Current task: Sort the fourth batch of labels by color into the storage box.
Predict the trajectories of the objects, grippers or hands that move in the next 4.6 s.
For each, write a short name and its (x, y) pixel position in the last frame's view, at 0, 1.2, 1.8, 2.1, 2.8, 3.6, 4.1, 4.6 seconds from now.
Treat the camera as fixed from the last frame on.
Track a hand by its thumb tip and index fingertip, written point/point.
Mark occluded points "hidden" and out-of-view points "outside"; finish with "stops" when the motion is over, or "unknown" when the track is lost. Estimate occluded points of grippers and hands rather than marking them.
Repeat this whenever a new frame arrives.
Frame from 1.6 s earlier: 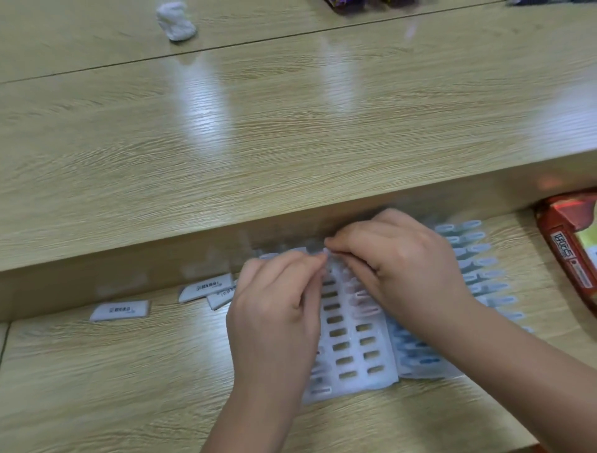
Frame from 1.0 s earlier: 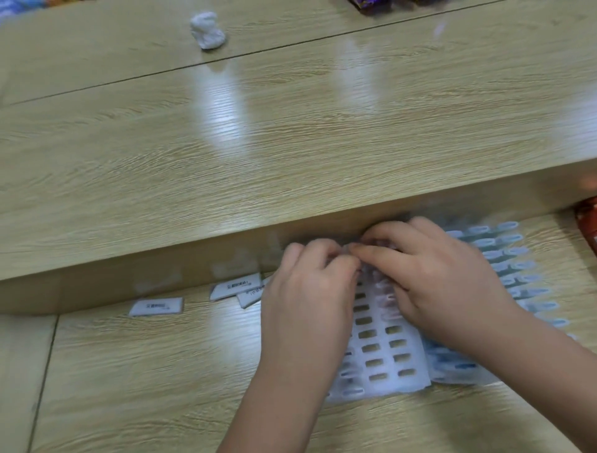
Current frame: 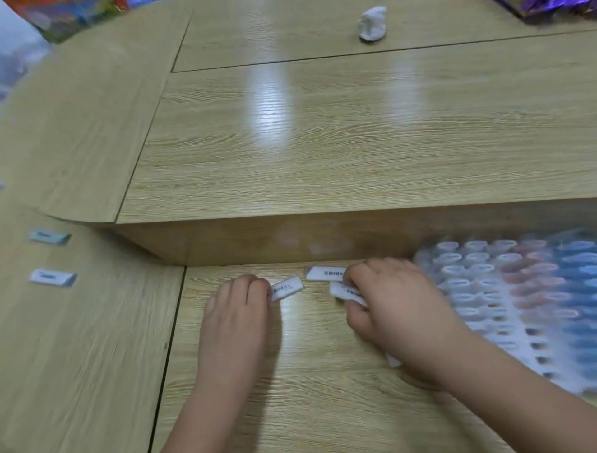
white label: (283, 290) (569, 276) hidden hidden hidden hidden hidden hidden
white label: (328, 274) (328, 274) (328, 274) (328, 274) (334, 278) (384, 290) outside (541, 293)
white label: (349, 294) (545, 260) (524, 268) hidden hidden hidden hidden hidden
white label: (393, 360) (393, 360) (393, 360) (393, 360) (393, 360) (305, 312) outside (559, 308)
left hand: (261, 302)/(264, 292) (537, 282)/(539, 270) (508, 292)/(515, 281) (522, 290)/(526, 283) (422, 379)/(381, 352) (309, 316)/(316, 294) outside (539, 312)/(541, 300)
right hand: (355, 310)/(358, 295) (568, 254)/(554, 239) (564, 276)/(520, 272) (576, 279)/(516, 265) (344, 296)/(351, 280) (371, 272)/(374, 269) outside (560, 300)/(562, 296)

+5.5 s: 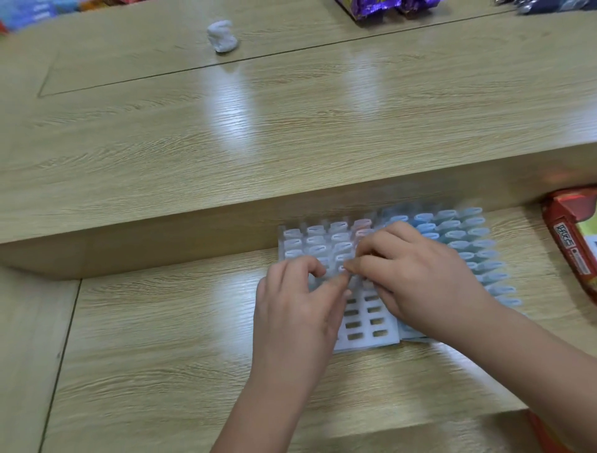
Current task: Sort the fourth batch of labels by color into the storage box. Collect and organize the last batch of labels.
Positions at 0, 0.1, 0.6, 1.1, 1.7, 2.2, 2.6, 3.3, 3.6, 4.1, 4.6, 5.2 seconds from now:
left hand: (342, 289)/(342, 276) (340, 292)/(341, 275) outside unknown
right hand: (371, 272)/(356, 267) (376, 270)/(352, 265) outside unknown

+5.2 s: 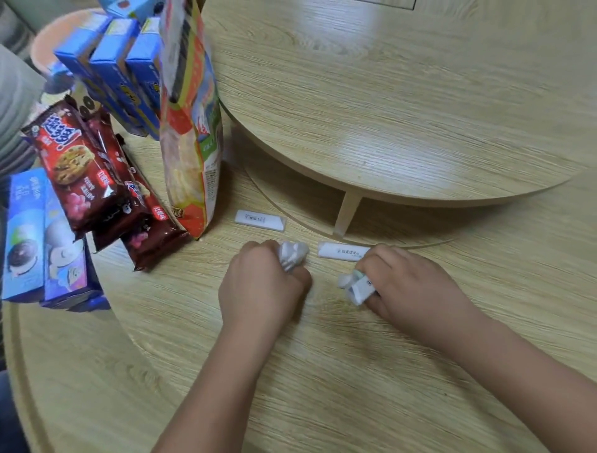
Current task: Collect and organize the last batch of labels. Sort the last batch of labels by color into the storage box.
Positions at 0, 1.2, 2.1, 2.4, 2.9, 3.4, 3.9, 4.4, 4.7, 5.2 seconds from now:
green label: (359, 276) hidden hidden hidden hidden hidden hidden hidden hidden outside
white label: (361, 290) (380, 295) outside hidden outside outside outside outside (590, 63) outside
white label: (292, 254) (295, 291) outside outside outside outside outside outside (575, 77) outside
white label: (346, 282) (368, 282) hidden hidden hidden hidden hidden hidden hidden outside
left hand: (299, 261)/(281, 267) (315, 286)/(298, 313) outside unknown
right hand: (362, 294)/(369, 278) (370, 298)/(383, 278) outside unknown

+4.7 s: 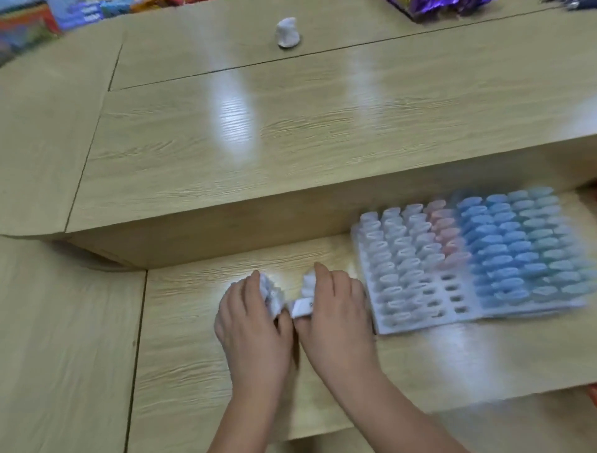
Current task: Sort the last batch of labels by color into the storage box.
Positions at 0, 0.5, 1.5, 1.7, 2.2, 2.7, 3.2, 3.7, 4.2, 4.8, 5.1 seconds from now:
green label: hidden (325, 329) (458, 291) (542, 271) outside (538, 279) hidden hidden hidden hidden hidden
white label: (302, 307) (307, 297) (362, 262) (433, 258) (440, 264) hidden hidden hidden hidden hidden hidden
white label: (271, 295) (273, 336) stops
white label: hidden (322, 309) (322, 309) (322, 309) (322, 309) (322, 309) (322, 309) (322, 309) (294, 303) (461, 247) (470, 262)
white label: hidden hidden hidden (243, 300) (243, 300) (243, 300) (243, 300) (243, 300) (247, 288) (359, 272) (441, 281)
left hand: (282, 304)/(256, 278) (280, 329)/(267, 292) (352, 256)/(356, 245) (423, 251)/(428, 230) (448, 269)/(441, 259) (450, 272)/(439, 272) (403, 285)/(399, 273) (230, 320)/(211, 297) (247, 289)/(242, 283) (354, 281)/(366, 249) (451, 288)/(451, 275)
right hand: (301, 307)/(318, 271) (307, 329)/(321, 250) (452, 279)/(459, 253) (576, 255)/(569, 238) outside (564, 277)/(557, 270) (580, 283)/(540, 268) (283, 326)/(290, 273) (288, 300)/(292, 274) (490, 233)/(487, 226) (487, 261)/(503, 253)

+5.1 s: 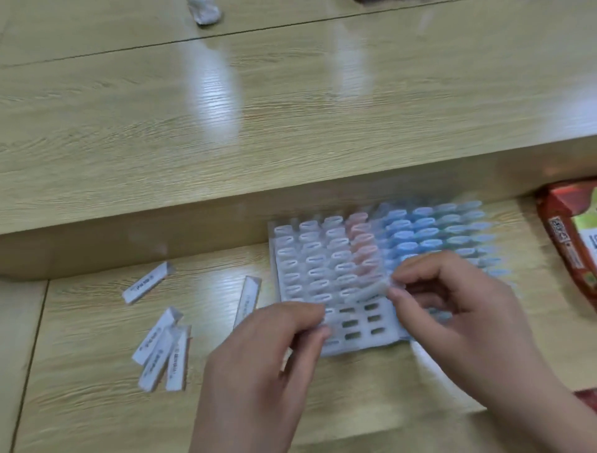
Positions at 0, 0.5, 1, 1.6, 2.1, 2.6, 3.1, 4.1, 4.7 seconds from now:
white label: (247, 301) (247, 301) (247, 301) (221, 301) (196, 302) (409, 279) (388, 285) hidden hidden
white label: (158, 360) (158, 360) (158, 360) (158, 360) (158, 360) (158, 360) (158, 360) (158, 360) (145, 344)
white label: (155, 336) (155, 336) (155, 336) (161, 324) (137, 314) (334, 330) (362, 327) hidden hidden
white label: (326, 318) (358, 317) hidden hidden hidden hidden hidden hidden hidden
left hand: (329, 330)/(332, 314) (353, 318)/(352, 308) (368, 333)/(358, 310) (153, 329)/(151, 312) (150, 301)/(144, 298) (335, 335)/(338, 326) (360, 334)/(362, 327) (147, 347)/(135, 315) (158, 337)/(157, 320)
right hand: (386, 292)/(397, 286) (374, 304)/(373, 300) (388, 310)/(360, 298) (252, 321)/(252, 308) (220, 291)/(213, 287) (433, 282)/(431, 257) (401, 287)/(395, 281) (181, 349)/(164, 318) (165, 353)/(163, 314)

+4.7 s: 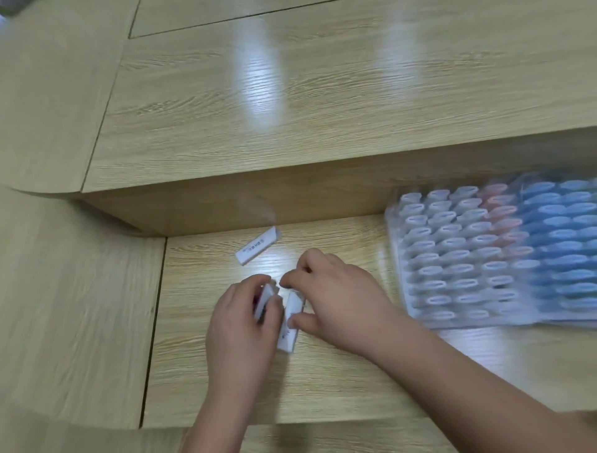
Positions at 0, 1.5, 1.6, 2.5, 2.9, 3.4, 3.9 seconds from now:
white label: (290, 321) (533, 265) hidden hidden hidden hidden hidden
white label: (257, 245) (257, 245) (257, 245) (260, 246) (306, 249) (594, 262) (556, 299)
left hand: (274, 297)/(273, 281) (534, 297)/(537, 297) (536, 302)/(537, 301) (253, 261)/(246, 246) (294, 266)/(287, 249) (512, 310)/(482, 251) (503, 309)/(474, 251)
right hand: (284, 312)/(278, 276) (569, 271)/(547, 259) (560, 276)/(532, 270) (291, 235)/(285, 224) (326, 227)/(322, 223) outside (578, 305)/(558, 288)

